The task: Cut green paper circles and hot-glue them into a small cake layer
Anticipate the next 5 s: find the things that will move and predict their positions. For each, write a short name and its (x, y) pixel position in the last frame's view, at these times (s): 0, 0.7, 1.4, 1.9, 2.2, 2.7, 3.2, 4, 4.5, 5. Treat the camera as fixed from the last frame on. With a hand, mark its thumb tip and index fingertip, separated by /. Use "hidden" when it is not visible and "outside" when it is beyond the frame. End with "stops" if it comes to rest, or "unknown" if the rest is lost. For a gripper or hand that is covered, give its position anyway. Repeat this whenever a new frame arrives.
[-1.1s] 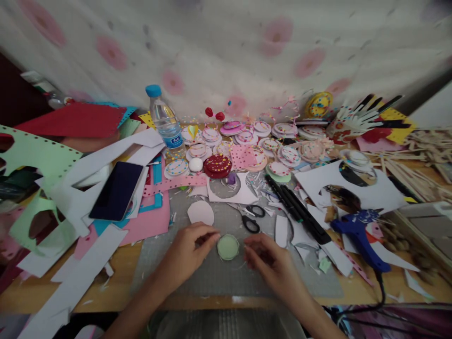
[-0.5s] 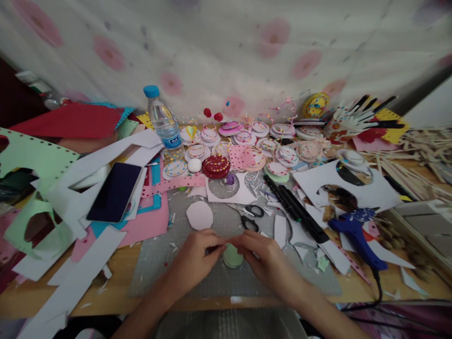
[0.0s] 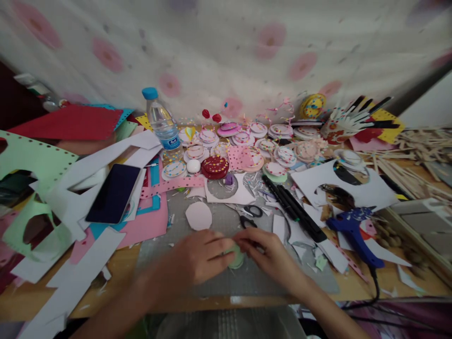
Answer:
green paper circles: (235, 256) (219, 260) (227, 245) (231, 233) (237, 225) (232, 252) (237, 257) (241, 255) (249, 252) (254, 256)
thin curled paper trimming: hidden (234, 250) (241, 251) (225, 240) (229, 235) (242, 266) (231, 264) (227, 260) (228, 246) (229, 243)
left hand: (225, 260)/(235, 257) (222, 249)/(230, 249) (211, 260)/(233, 253) (225, 258)/(230, 259) (227, 247)/(233, 256) (214, 281)/(223, 278) (205, 287)/(214, 286) (224, 281)/(228, 253) (220, 260)/(228, 259) (223, 258)/(231, 264)
right hand: (240, 242)/(233, 245) (245, 250)/(238, 240) (228, 251)/(225, 251) (233, 237)/(232, 238) (238, 230)/(237, 229) (235, 262)/(235, 236) (231, 278)/(223, 240) (231, 272)/(233, 242) (235, 259)/(244, 235) (235, 263)/(248, 243)

